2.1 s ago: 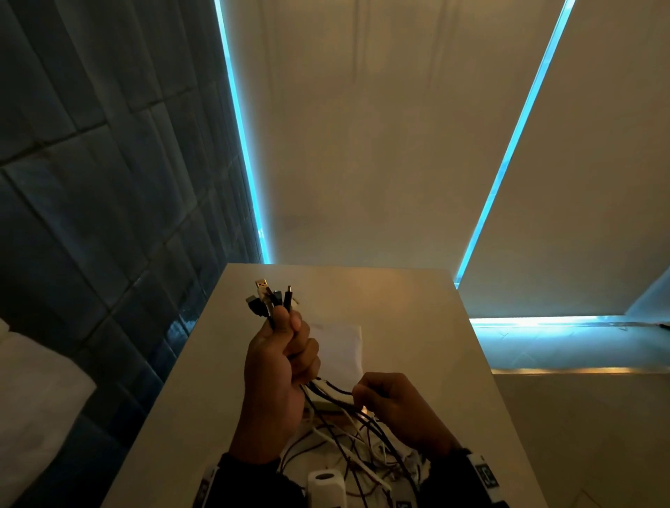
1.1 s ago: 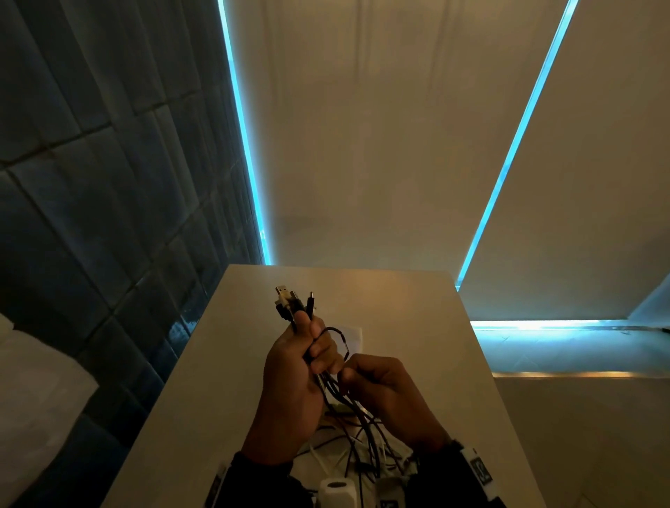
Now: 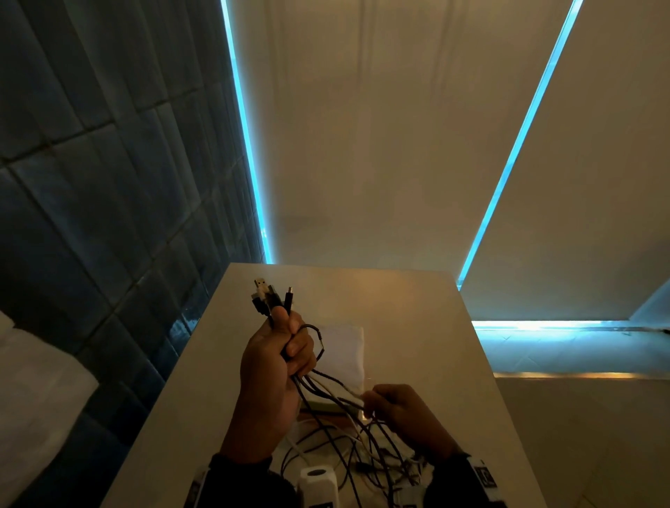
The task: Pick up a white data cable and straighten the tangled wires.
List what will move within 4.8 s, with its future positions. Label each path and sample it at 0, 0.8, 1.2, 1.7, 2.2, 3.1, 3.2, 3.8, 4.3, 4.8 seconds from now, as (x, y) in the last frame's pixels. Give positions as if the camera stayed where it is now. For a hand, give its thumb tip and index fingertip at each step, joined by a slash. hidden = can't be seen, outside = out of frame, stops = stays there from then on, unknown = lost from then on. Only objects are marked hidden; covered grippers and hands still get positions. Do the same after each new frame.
bunch of black and white data cables: (299, 377) (306, 365) (300, 374) (273, 363) (332, 361) (325, 361) (326, 366) (320, 375) (324, 377) (343, 376)
black data cable: hidden hidden (464, 490) (464, 490) (464, 490) (464, 490) (464, 490) (464, 490) (429, 409) (364, 381)
left hand: (283, 307)/(297, 332) (283, 300)/(298, 325) (290, 303)/(306, 329) (244, 291)/(259, 315) (315, 288)/(332, 323) (281, 298)/(307, 302) (285, 298)/(306, 314) (289, 295)/(303, 321) (308, 302)/(314, 327) (349, 313)/(361, 329)
right hand: (363, 391)/(365, 417) (371, 375)/(379, 403) (476, 373)/(478, 399) (571, 434)/(574, 458) (318, 400)/(310, 381) (435, 424)/(428, 475) (433, 418)/(426, 474) (469, 449)/(493, 483) (446, 392)/(444, 402) (355, 339)/(357, 352)

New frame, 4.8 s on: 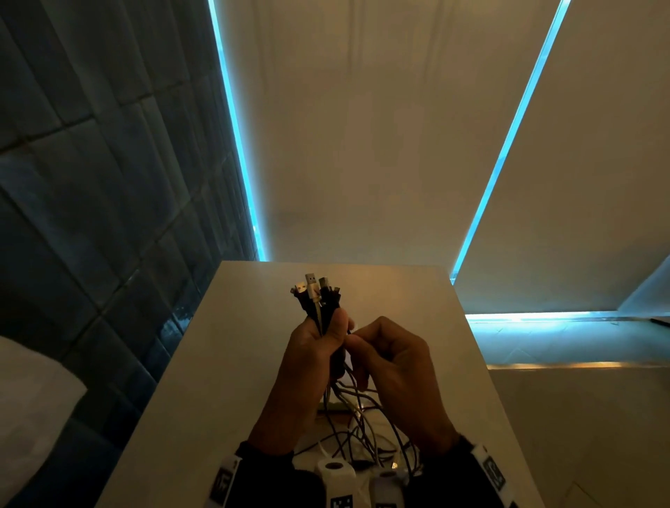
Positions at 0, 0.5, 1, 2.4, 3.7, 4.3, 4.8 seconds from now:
bunch of black and white data cables: (337, 377) (319, 371) (299, 366) (308, 376) (313, 374) (307, 375) (305, 378)
black data cable: (358, 382) (354, 366) (356, 388) (349, 379) (333, 357) (342, 372) (349, 379)
left hand: (342, 312)/(355, 328) (309, 305)/(323, 332) (271, 299)/(285, 321) (289, 301)/(299, 323) (286, 300)/(303, 317) (288, 295)/(299, 321) (294, 298)/(302, 324)
right hand: (348, 339)/(350, 352) (348, 355)/(356, 381) (357, 382)/(365, 406) (352, 380)/(356, 399) (340, 359)/(344, 382) (353, 376)/(358, 398) (369, 388)/(369, 405)

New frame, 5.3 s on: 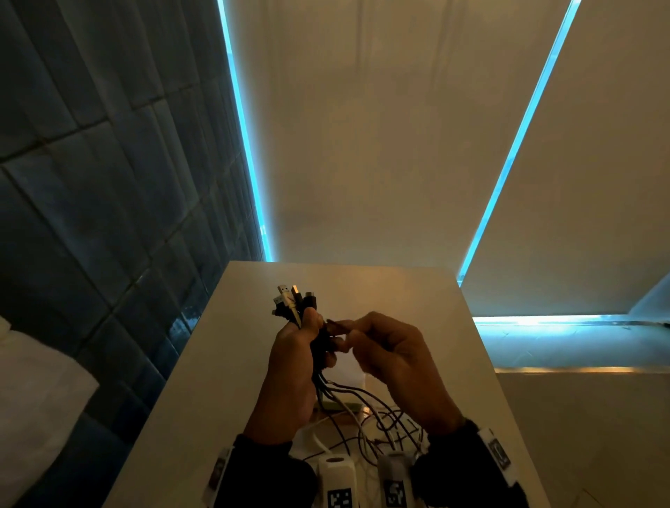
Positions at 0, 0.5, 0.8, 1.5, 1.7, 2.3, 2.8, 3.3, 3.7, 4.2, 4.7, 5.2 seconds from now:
bunch of black and white data cables: (318, 379) (310, 365) (310, 371) (316, 381) (318, 385) (311, 363) (305, 366) (305, 377) (315, 370) (313, 361) (306, 363) (313, 376)
black data cable: (337, 337) (345, 356) (344, 364) (355, 324) (340, 334) (336, 356) (334, 362) (343, 329) (327, 336) (336, 340) (332, 340) (328, 310)
left hand: (311, 308)/(328, 324) (291, 293)/(303, 316) (293, 296)/(305, 322) (303, 307)/(315, 325) (306, 311)/(323, 325) (284, 296)/(295, 316) (282, 296)/(294, 319) (293, 303)/(302, 318) (297, 301)/(314, 313) (298, 294)/(306, 316) (292, 296)/(300, 319) (300, 304)/(310, 318)
right hand: (352, 334)/(348, 347) (361, 366)/(364, 382) (365, 377)/(365, 393) (383, 323)/(376, 338) (351, 334)/(342, 349) (359, 369)/(359, 387) (367, 379)/(369, 396) (379, 330)/(379, 341) (345, 340)/(342, 354) (350, 366)/(352, 381) (355, 379)/(356, 393) (361, 308)/(356, 320)

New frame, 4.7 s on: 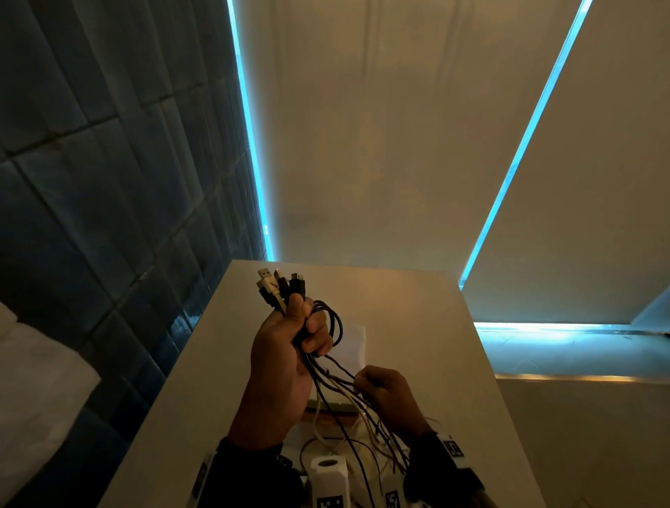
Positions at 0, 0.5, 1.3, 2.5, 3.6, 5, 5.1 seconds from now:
bunch of black and white data cables: (310, 362) (316, 375) (317, 362) (314, 380) (314, 362) (324, 375) (321, 378)
black data cable: (335, 340) (333, 311) (339, 333) (330, 329) (336, 331) (392, 354) (412, 337)
left hand: (298, 295)/(305, 318) (305, 303)/(314, 318) (306, 296)/(311, 319) (306, 309)/(317, 321) (303, 296)/(313, 316) (316, 301)/(333, 319) (312, 298)/(327, 316)
right hand: (356, 380)/(357, 394) (365, 309)/(360, 321) (345, 365)/(347, 379) (351, 322)/(347, 336) (346, 382)/(347, 395) (450, 376)/(454, 392) (504, 369)/(502, 385)

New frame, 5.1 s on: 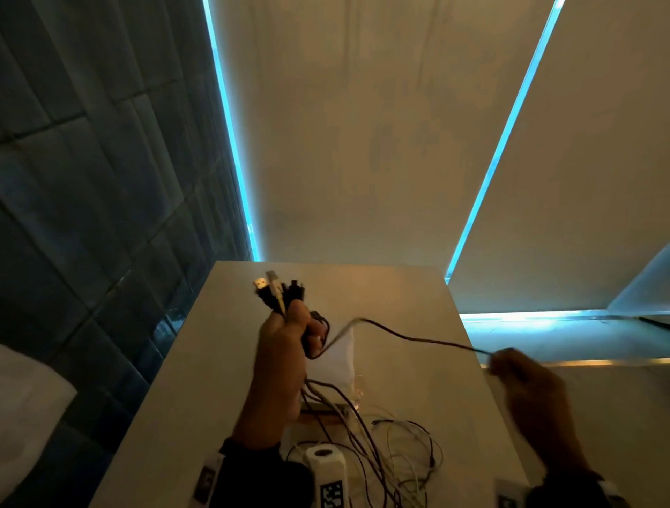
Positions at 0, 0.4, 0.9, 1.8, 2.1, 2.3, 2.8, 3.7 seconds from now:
bunch of black and white data cables: (307, 381) hidden hidden (273, 363) hidden hidden hidden (277, 354)
black data cable: (398, 335) hidden hidden (424, 332) hidden hidden hidden (432, 349)

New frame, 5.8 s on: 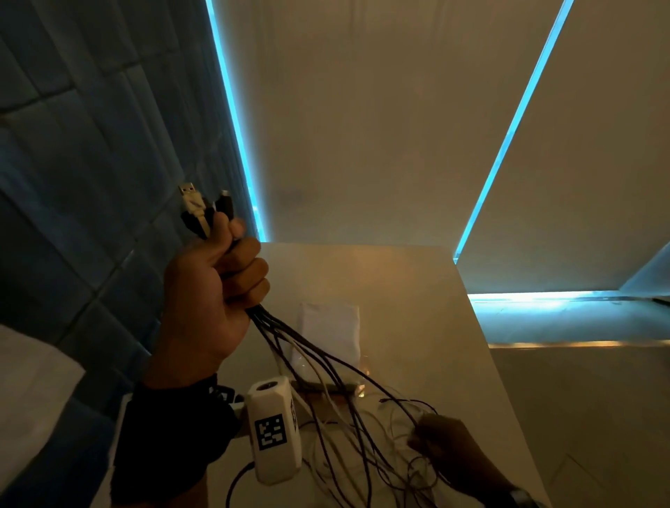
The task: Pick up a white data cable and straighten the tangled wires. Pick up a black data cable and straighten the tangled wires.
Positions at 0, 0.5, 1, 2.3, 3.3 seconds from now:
bunch of black and white data cables: (262, 318) (235, 358) (254, 357) (300, 347) (291, 358)
black data cable: (382, 390) (489, 463) (501, 469) (513, 436) (454, 393)
white data cable: hidden hidden (356, 403) (321, 311) (330, 402)
left hand: (225, 217)/(233, 237) (202, 262)/(214, 279) (224, 265)/(237, 283) (291, 264)/(302, 294) (274, 266)/(285, 295)
right hand: (426, 429)/(437, 434) (325, 455)/(333, 446) (339, 419)/(352, 428) (334, 313)/(334, 333) (370, 334)/(372, 352)

